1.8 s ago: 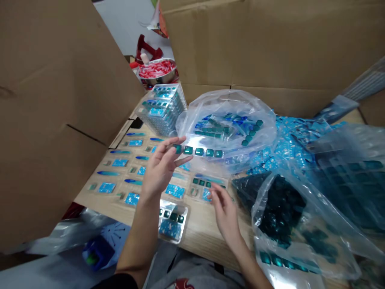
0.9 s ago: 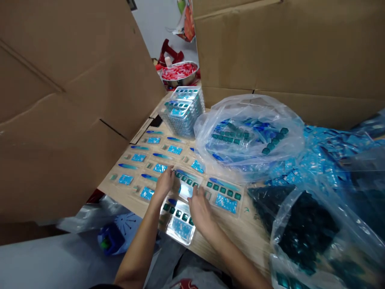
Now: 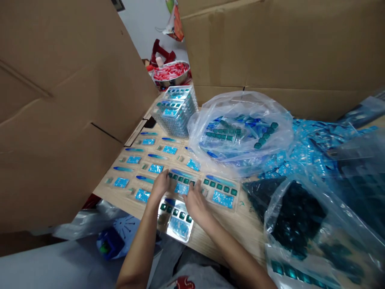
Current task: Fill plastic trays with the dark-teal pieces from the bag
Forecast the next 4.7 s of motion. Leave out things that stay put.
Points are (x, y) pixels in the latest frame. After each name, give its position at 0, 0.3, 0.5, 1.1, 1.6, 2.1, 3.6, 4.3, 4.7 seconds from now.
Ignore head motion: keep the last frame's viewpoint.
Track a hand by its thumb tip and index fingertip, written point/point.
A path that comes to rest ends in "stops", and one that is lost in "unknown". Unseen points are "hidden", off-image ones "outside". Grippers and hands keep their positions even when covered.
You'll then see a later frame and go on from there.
clear insert with five dark-teal pieces: (181, 179) (180, 176) (179, 186) (179, 214) (179, 212) (180, 178) (186, 178) stops
clear plastic tray with blue parts: (180, 184) (179, 182) (177, 193) (179, 220) (179, 219) (179, 184) (184, 184) stops
clear insert with five dark-teal pieces: hidden hidden hidden hidden hidden hidden (215, 128) (190, 153) (194, 155)
left hand: (174, 171)/(172, 168) (166, 167)/(168, 162) (158, 178)/(159, 170) (162, 205)/(165, 200) (160, 203)/(164, 198) (172, 170)/(170, 167) (198, 148)/(197, 128) (177, 150)/(181, 152) (185, 150)/(184, 147)
right hand: (186, 196)/(191, 183) (186, 190)/(189, 180) (185, 206)/(187, 192) (188, 242)/(188, 218) (189, 235)/(191, 214) (185, 194)/(187, 183) (202, 189)/(197, 183) unknown

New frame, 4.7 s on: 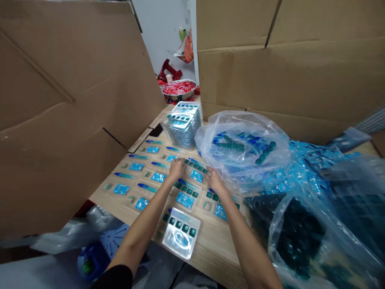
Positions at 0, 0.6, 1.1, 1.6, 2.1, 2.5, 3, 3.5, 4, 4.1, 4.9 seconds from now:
clear insert with five dark-teal pieces: (230, 145) (230, 145) (241, 147) (195, 173) (137, 191) (142, 188) (145, 191) stops
left hand: (188, 161)/(186, 158) (236, 148)/(232, 139) (235, 150)/(235, 139) (180, 169)/(184, 161) (125, 194)/(123, 188) (123, 189)/(126, 188) (136, 192)/(131, 187) (176, 169)/(177, 163) (240, 161)/(232, 142) (237, 160)/(232, 144) (228, 156)/(226, 152)
right hand: (202, 172)/(204, 167) (202, 193)/(200, 183) (215, 203)/(209, 194) (218, 184)/(218, 171) (182, 207)/(183, 198) (195, 205)/(195, 199) (196, 209)/(196, 204) (206, 229)/(203, 242) (210, 237)/(202, 235) (209, 238)/(202, 236) (208, 242)/(201, 240)

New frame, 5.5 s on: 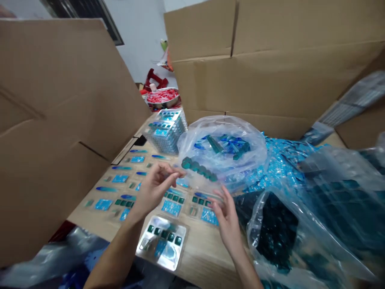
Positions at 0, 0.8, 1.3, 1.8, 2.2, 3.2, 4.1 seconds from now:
clear insert with five dark-teal pieces: (199, 169) (144, 185) (141, 173) (144, 177) stops
clear insert with five dark-teal pieces: (214, 144) (214, 144) (214, 144) (214, 144) (214, 144) (213, 144) (207, 206)
left hand: (178, 173)/(171, 175) (129, 183)/(132, 182) (131, 171)/(129, 171) (141, 175)/(134, 170) (162, 159)/(164, 152) (211, 160)/(209, 156) (191, 231)/(194, 233)
right hand: (214, 202)/(219, 187) (184, 226)/(185, 218) (193, 238)/(193, 232) (191, 246)/(189, 239) (189, 250)/(185, 243) (190, 256)/(183, 248) (210, 204)/(208, 193)

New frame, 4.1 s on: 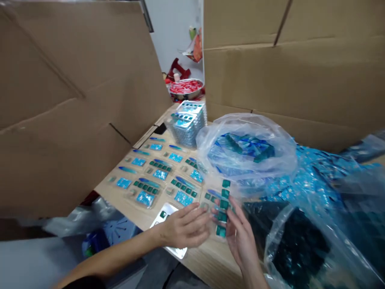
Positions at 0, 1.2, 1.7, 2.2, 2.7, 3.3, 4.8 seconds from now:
clear insert with five dark-teal pieces: (223, 208) (175, 150) stops
clear insert with five dark-teal pieces: (233, 144) (233, 144) (233, 144) (233, 144) (233, 144) (231, 142) (233, 174)
left hand: (205, 230)/(208, 232) (165, 143)/(163, 142) (206, 143)/(208, 138) (232, 158)/(231, 154) (233, 157)/(232, 152) (232, 154)/(230, 148) (212, 165)/(206, 168)
right hand: (228, 207)/(225, 195) (204, 229)/(198, 227) (202, 232)/(195, 231) (199, 235)/(194, 234) (198, 234)/(193, 234) (200, 237)/(196, 236) (232, 184)/(245, 179)

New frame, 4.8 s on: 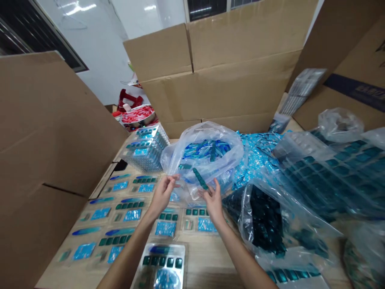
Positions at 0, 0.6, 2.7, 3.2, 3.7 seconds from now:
clear insert with five dark-teal pieces: (200, 179) (174, 196) (119, 175) stops
clear insert with five dark-teal pieces: (185, 167) (185, 167) (185, 167) (199, 176) (191, 171)
left hand: (176, 179)/(174, 185) (138, 209)/(148, 200) (114, 174)/(107, 174) (203, 197)/(206, 180) (179, 181)/(183, 167)
right hand: (203, 188)/(214, 178) (190, 206)/(193, 198) unknown

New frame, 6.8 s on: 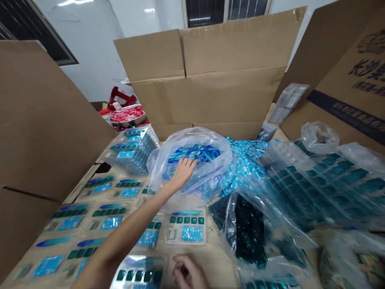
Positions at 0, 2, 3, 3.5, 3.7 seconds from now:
clear insert with five dark-teal pieces: (194, 157) (45, 245) (16, 263) stops
left hand: (191, 167)/(198, 162) (21, 256)/(13, 260) (131, 240)/(158, 221) (170, 239)/(171, 212) (125, 241)/(155, 206)

